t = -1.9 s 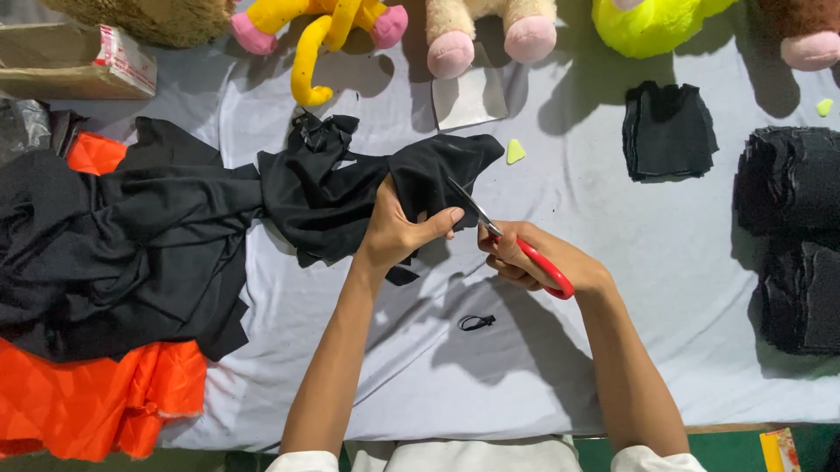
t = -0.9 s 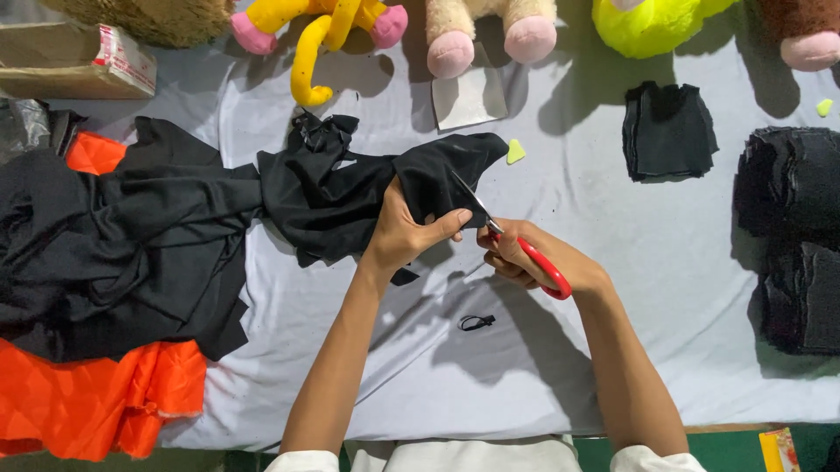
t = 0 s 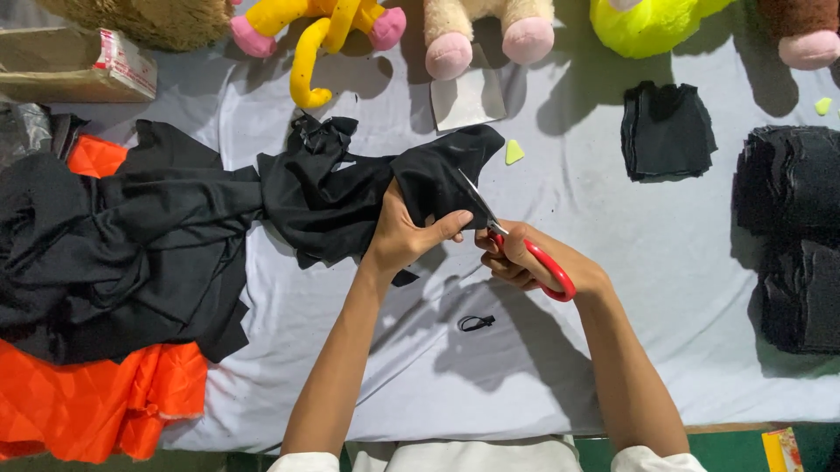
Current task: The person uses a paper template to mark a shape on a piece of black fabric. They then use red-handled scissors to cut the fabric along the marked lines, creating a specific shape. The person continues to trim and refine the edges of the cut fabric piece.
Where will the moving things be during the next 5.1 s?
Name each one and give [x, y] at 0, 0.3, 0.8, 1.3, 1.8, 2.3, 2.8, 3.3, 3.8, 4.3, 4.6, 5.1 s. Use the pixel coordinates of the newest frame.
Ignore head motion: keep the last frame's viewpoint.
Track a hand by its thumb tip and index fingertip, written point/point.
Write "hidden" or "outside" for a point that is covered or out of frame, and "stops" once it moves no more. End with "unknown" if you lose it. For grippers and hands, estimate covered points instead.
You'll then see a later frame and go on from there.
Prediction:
red-handled scissors: [508, 236] [506, 237] [505, 240] [503, 237] [504, 231] [505, 232] [509, 230] [537, 180] [537, 176] [562, 144] [524, 169] [516, 180]
large black fabric: [335, 201] [334, 201] [334, 201] [334, 202] [335, 202] [336, 202] [337, 200] [334, 202] [336, 202] [304, 198] [324, 202] [327, 203]
left hand: [472, 209]/[459, 219] [469, 211]/[453, 216] [462, 211]/[452, 221] [466, 211]/[450, 214] [474, 212]/[466, 217] [472, 204]/[466, 211] [470, 205]/[460, 202] [474, 203]/[450, 180] [484, 207]/[465, 199] [394, 152]/[373, 199] [447, 203]/[445, 140] [449, 205]/[431, 204]
right hand: [514, 218]/[493, 256] [510, 220]/[492, 258] [502, 227]/[494, 261] [504, 223]/[492, 260] [507, 212]/[488, 255] [513, 212]/[488, 255] [514, 217]/[491, 254] [490, 172]/[519, 179] [492, 167]/[532, 166] [508, 152]/[552, 146] [478, 186]/[510, 171] [477, 187]/[501, 175]

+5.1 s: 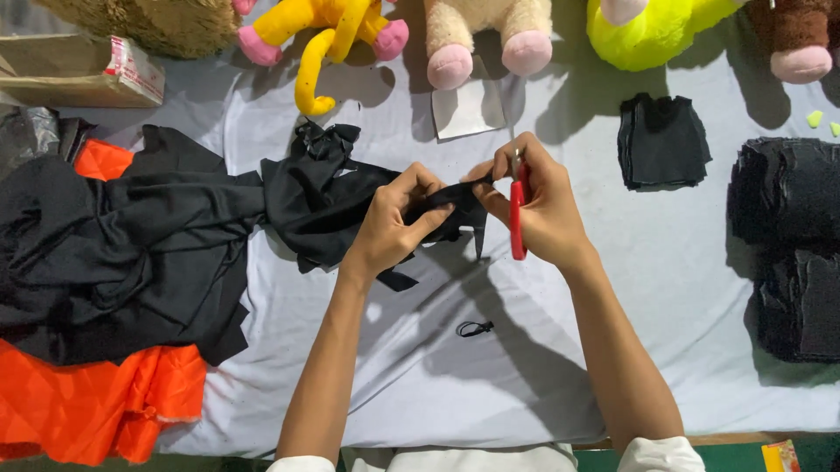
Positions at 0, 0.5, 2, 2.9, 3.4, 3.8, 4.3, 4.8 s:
red-handled scissors: [517, 186] [520, 179] [506, 244] [497, 241] [495, 235] [492, 232] [502, 220] [496, 227]
left hand: [451, 210]/[434, 209] [433, 201]/[452, 201] [458, 238]/[458, 178] [460, 241]/[463, 183] [465, 233]/[461, 166] [469, 229]/[461, 158] [447, 195]/[422, 134] [444, 212]/[439, 159]
right hand: [479, 192]/[502, 181] [485, 182]/[503, 172] [485, 250]/[499, 263] [478, 245]/[499, 264] [474, 235]/[494, 261] [476, 228]/[494, 259] [500, 210]/[507, 245] [488, 218]/[500, 252]

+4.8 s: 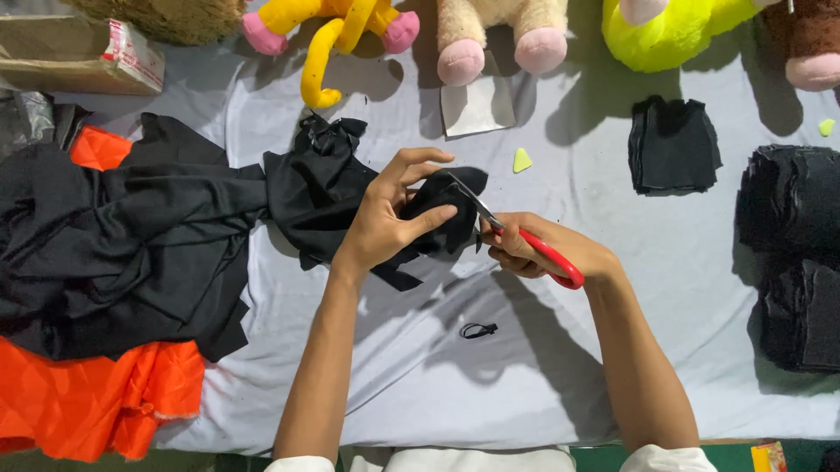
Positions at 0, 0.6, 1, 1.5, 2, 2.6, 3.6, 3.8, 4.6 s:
left hand: [452, 211]/[448, 157] [448, 215]/[457, 192] [451, 231]/[454, 190] [455, 223]/[456, 177] [455, 214]/[457, 167] [460, 222]/[460, 170] [464, 232]/[461, 175] [465, 232]/[462, 176] [468, 242]/[468, 187]
right hand: [499, 219]/[507, 253] [488, 232]/[507, 260] [485, 236]/[505, 262] [481, 235]/[494, 260] [471, 235]/[481, 256] [476, 229]/[490, 259] stops

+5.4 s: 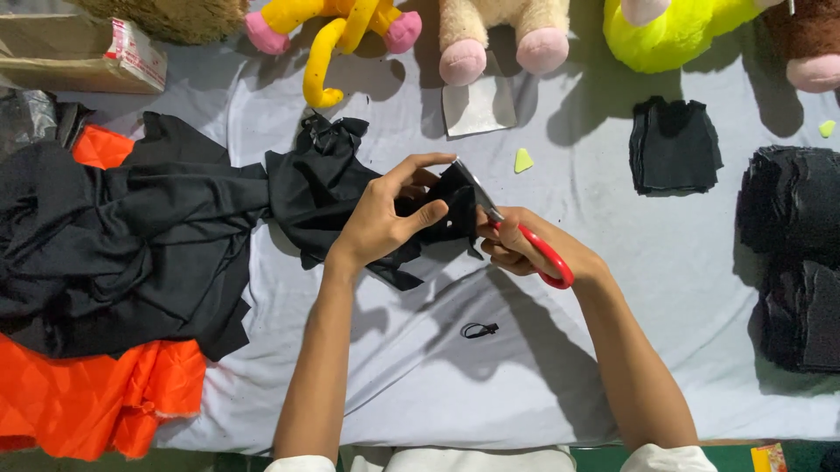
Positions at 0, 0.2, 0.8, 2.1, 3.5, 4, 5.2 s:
red-handled scissors: [507, 223] [512, 216] [501, 223] [496, 235] [500, 252] [500, 251] [512, 238]
left hand: [454, 208]/[454, 160] [448, 192]/[444, 164] [418, 174]/[431, 168] [454, 221]/[462, 176] [455, 266]/[471, 219] [455, 267]/[471, 217] [459, 239]/[461, 161]
right hand: [505, 208]/[501, 245] [511, 200]/[501, 238] [488, 215]/[492, 246] [475, 234]/[500, 263] [475, 254]/[514, 275] [479, 252]/[513, 275] [499, 231]/[514, 264]

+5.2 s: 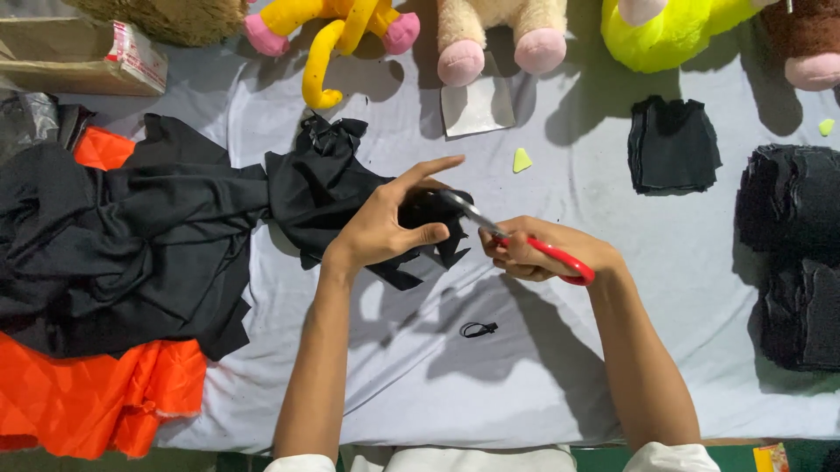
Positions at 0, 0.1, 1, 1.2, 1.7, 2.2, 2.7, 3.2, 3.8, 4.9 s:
red-handled scissors: [512, 237] [520, 229] [531, 197] [531, 193] [532, 189] [532, 187] [524, 194] [527, 190] [519, 205] [525, 244]
left hand: [459, 239]/[460, 162] [459, 227]/[445, 141] [448, 215]/[442, 227] [442, 199]/[443, 208] [440, 180]/[432, 167] [445, 178]/[450, 177] [442, 184]/[443, 158] [444, 175]/[435, 167] [457, 196]/[442, 167] [438, 229]/[438, 187]
right hand: [498, 231]/[514, 263] [520, 217]/[518, 256] [530, 187]/[511, 218] [531, 184]/[508, 212] [527, 178]/[512, 209] [525, 171]/[513, 205] [513, 183]/[506, 215] [516, 179]/[506, 208] [507, 197]/[506, 225] [507, 242]/[519, 273]

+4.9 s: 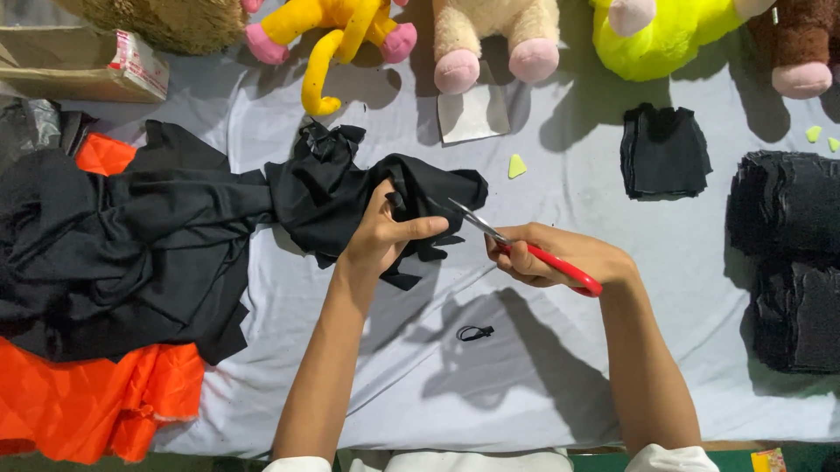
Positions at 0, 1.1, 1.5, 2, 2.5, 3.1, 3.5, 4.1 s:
left hand: [434, 230]/[433, 188] [444, 239]/[438, 209] [444, 243]/[433, 215] [444, 244]/[434, 214] [447, 247]/[439, 217] [449, 248]/[444, 217] [447, 246]/[444, 212] [451, 222]/[438, 186]
right hand: [501, 241]/[514, 272] [492, 247]/[520, 277] [492, 247]/[520, 276] [490, 249]/[520, 277] [486, 250]/[518, 277] [482, 245]/[517, 273] [487, 247]/[520, 273] [493, 226]/[517, 261]

